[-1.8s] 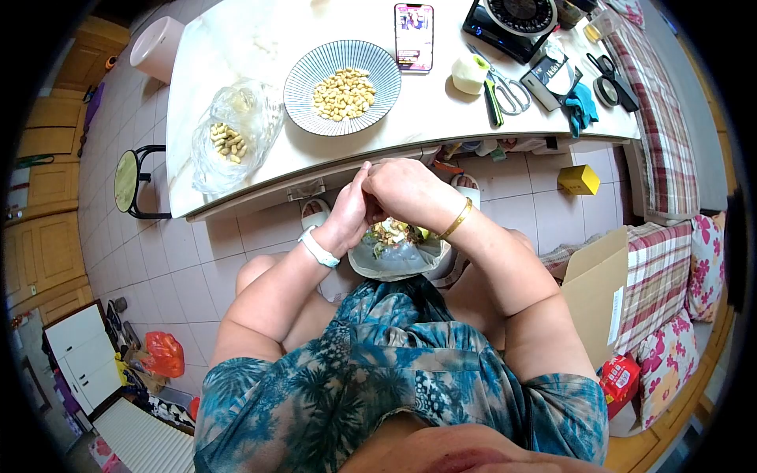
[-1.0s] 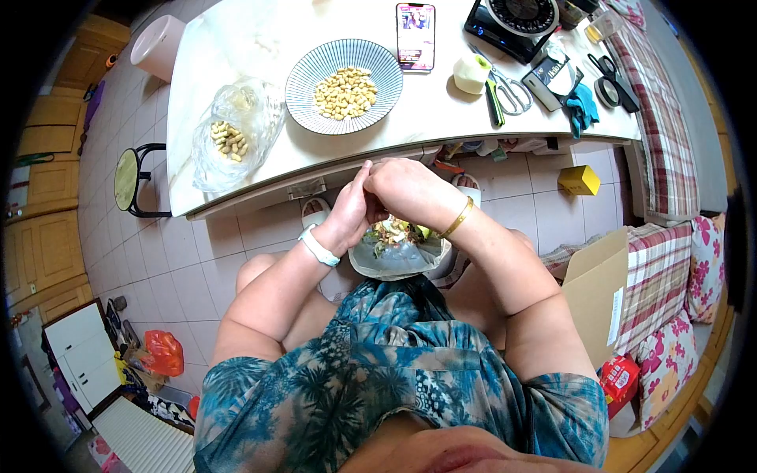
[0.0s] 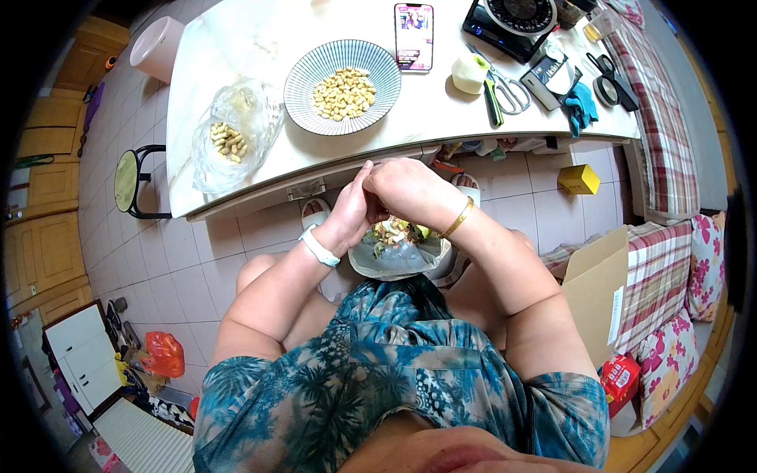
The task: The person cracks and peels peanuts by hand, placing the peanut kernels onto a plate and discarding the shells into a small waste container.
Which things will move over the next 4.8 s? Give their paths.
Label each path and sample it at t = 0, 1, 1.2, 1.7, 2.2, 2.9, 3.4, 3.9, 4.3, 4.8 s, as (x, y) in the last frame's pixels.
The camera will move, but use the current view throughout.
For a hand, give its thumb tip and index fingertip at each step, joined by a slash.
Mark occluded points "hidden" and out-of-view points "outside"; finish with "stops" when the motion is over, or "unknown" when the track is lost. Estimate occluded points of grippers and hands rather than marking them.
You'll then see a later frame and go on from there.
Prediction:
left hand: (367, 163)/(394, 175) (371, 162)/(395, 178) (370, 161)/(392, 177) (369, 162)/(391, 177) (368, 159)/(390, 175) (391, 196)/(401, 180) (398, 199)/(409, 187) (386, 177)/(401, 179) (349, 157)/(385, 163) (356, 156)/(384, 166)
right hand: (384, 202)/(384, 192) (387, 205)/(388, 195) (385, 200)/(386, 193) (386, 195)/(385, 190) (383, 190)/(384, 186) (369, 124)/(357, 115) (364, 112)/(359, 103) (369, 118)/(362, 110) (375, 188)/(377, 184) (377, 188)/(372, 179)

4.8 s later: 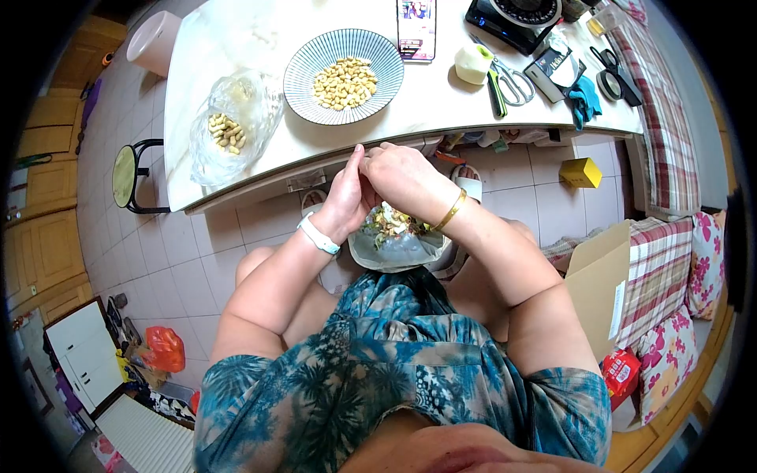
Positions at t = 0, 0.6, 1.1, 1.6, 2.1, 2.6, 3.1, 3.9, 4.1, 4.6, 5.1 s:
left hand: (358, 146)/(386, 156) (362, 146)/(391, 157) (380, 155)/(405, 167) (372, 152)/(397, 162) (373, 151)/(397, 163) (371, 150)/(397, 164) (370, 151)/(390, 163) (364, 147)/(386, 155) (363, 146)/(387, 155) (374, 151)/(393, 158) (395, 216)/(408, 202)
right hand: (379, 178)/(374, 169) (384, 178)/(378, 170) (398, 183)/(395, 176) (388, 186)/(385, 179) (386, 192)/(387, 182) (385, 192)/(388, 182) (387, 188)/(388, 184) (378, 176)/(379, 170) (380, 174)/(382, 170) (384, 164)/(386, 160) (364, 128)/(364, 126)

